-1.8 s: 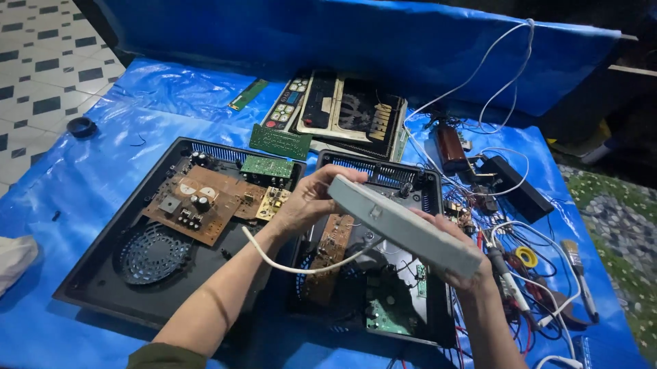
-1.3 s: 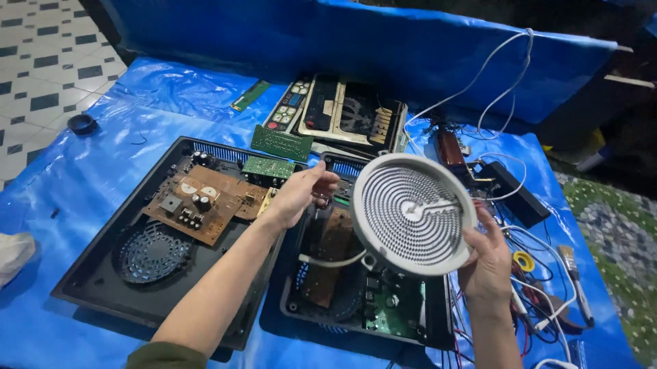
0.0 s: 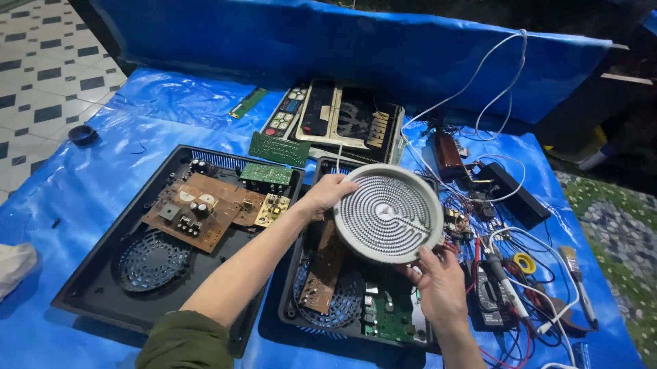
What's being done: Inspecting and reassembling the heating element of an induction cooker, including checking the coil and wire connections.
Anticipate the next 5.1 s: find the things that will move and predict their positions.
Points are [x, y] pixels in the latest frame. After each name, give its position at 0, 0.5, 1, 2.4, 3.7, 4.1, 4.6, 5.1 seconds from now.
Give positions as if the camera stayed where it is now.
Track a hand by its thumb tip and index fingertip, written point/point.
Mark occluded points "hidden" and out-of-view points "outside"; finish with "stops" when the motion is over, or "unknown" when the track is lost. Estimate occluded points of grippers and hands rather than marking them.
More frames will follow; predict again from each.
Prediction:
round grey heating element with spiral coil: [388, 213] [378, 221] [374, 225] [371, 228] [380, 222] [384, 220] [382, 222] [379, 225]
left hand: [355, 187]/[358, 189] [344, 191]/[335, 201] [336, 197]/[331, 202] [330, 232]/[318, 216] [325, 205]/[329, 202] [334, 200]/[336, 197] stops
right hand: [427, 249]/[424, 240] [415, 253]/[413, 242] [411, 253]/[408, 247] [405, 234]/[418, 221] [423, 238]/[435, 221] [422, 240]/[436, 227] [417, 243]/[433, 232] [414, 248]/[426, 235]

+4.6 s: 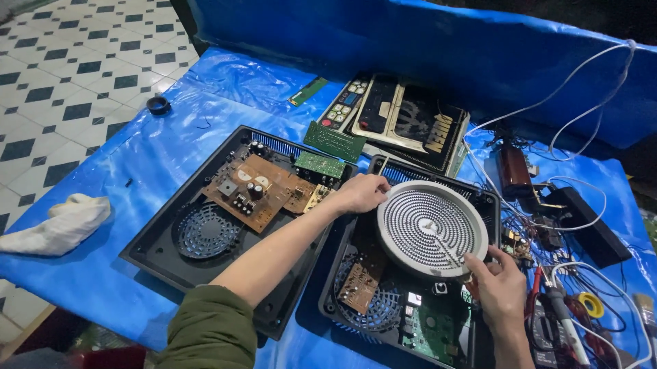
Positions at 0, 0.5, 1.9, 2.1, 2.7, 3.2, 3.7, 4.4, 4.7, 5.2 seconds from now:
left hand: [382, 198]/[385, 194] [380, 199]/[384, 195] [440, 294]/[448, 287] [439, 294]/[447, 287] [432, 293]/[438, 284] [437, 289]/[431, 283] [437, 287]/[433, 275] [463, 191]/[461, 190] [460, 202]/[459, 201] [465, 203]/[466, 204]
right hand: [470, 259]/[489, 250] [465, 264]/[480, 252] [464, 255]/[483, 248] [463, 256]/[484, 248] [463, 255]/[485, 246] [462, 257]/[485, 247] [460, 257]/[483, 246] [471, 257]/[485, 240] stops

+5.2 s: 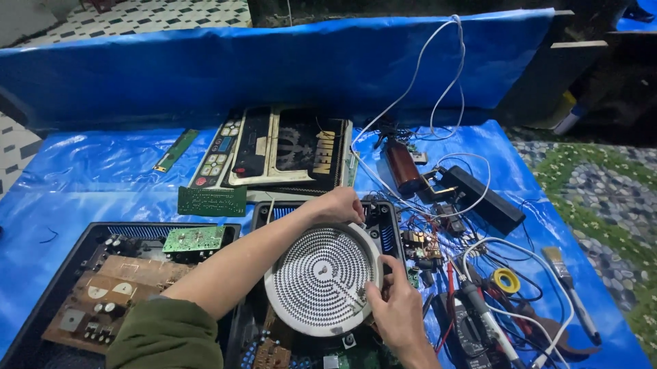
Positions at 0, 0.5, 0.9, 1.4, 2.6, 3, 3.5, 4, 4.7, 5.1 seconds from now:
left hand: [358, 224]/[360, 223] [356, 224]/[358, 225] [351, 224]/[358, 226] [294, 221]/[298, 212] [259, 273]/[257, 260] [276, 330]/[264, 290] [276, 327]/[263, 286] [281, 325]/[269, 284] stops
right hand: [371, 288]/[382, 257] [369, 289]/[382, 259] [367, 288]/[379, 260] [372, 282]/[383, 264] [392, 364]/[395, 344] [361, 339]/[365, 315] [359, 340]/[358, 307] [393, 334]/[388, 316] [466, 294]/[456, 307] [425, 318]/[421, 308]

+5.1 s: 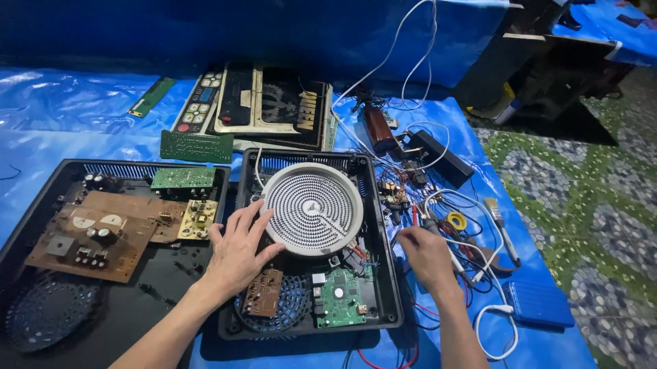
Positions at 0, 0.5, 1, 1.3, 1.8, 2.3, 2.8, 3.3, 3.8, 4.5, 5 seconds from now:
left hand: [283, 244]/[270, 212] [283, 243]/[271, 211] [283, 243]/[270, 211] [284, 243]/[270, 211] [282, 245]/[268, 210] [263, 226]/[254, 199] [267, 236]/[259, 209] [270, 240]/[262, 213] [297, 204]/[292, 174] [331, 188]/[325, 159] [330, 188]/[325, 158]
right hand: [401, 242]/[397, 236] [410, 247]/[415, 233] [406, 227]/[411, 223] [395, 213]/[403, 209] [394, 210]/[398, 204] [394, 209]/[394, 199] [350, 266]/[342, 252] [346, 271]/[340, 254] [377, 186]/[373, 171] [354, 169]/[348, 158] [346, 166]/[340, 160]

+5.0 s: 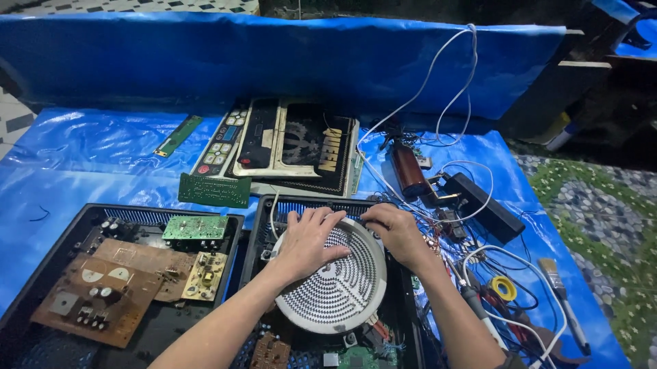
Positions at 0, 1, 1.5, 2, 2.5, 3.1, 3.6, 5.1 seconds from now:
left hand: [348, 250]/[344, 213] [348, 251]/[344, 213] [348, 250]/[344, 213] [347, 249]/[343, 213] [349, 250]/[344, 215] [375, 217]/[357, 210] [377, 216]/[367, 213] [370, 232]/[368, 222]
right hand: [368, 224]/[361, 217] [365, 222]/[360, 220] [365, 224]/[360, 218] [367, 221]/[361, 216] [367, 218]/[365, 220] [370, 254]/[377, 241] stops

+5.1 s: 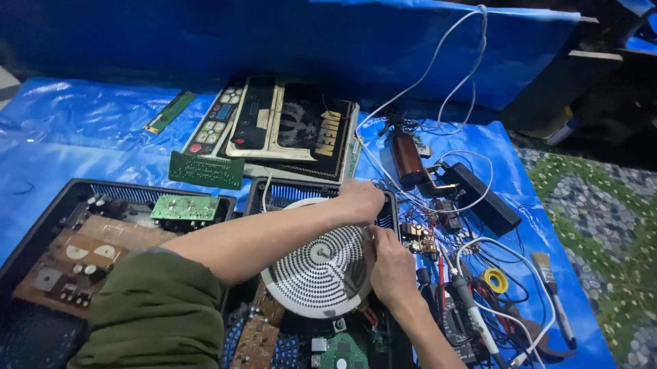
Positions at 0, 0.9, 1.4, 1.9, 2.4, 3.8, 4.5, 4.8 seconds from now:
left hand: [365, 222]/[363, 212] [357, 215]/[362, 213] [359, 209]/[361, 207] [378, 209]/[377, 210] [375, 203]/[374, 205] [376, 203]/[372, 210] [376, 210]/[376, 192] [374, 213]/[372, 211]
right hand: [367, 243]/[372, 229] [369, 246]/[371, 229] [369, 245]/[371, 229] [369, 244]/[372, 234] [367, 238]/[370, 228] [426, 250]/[424, 248] [430, 265]/[426, 258] [443, 275]/[436, 261]

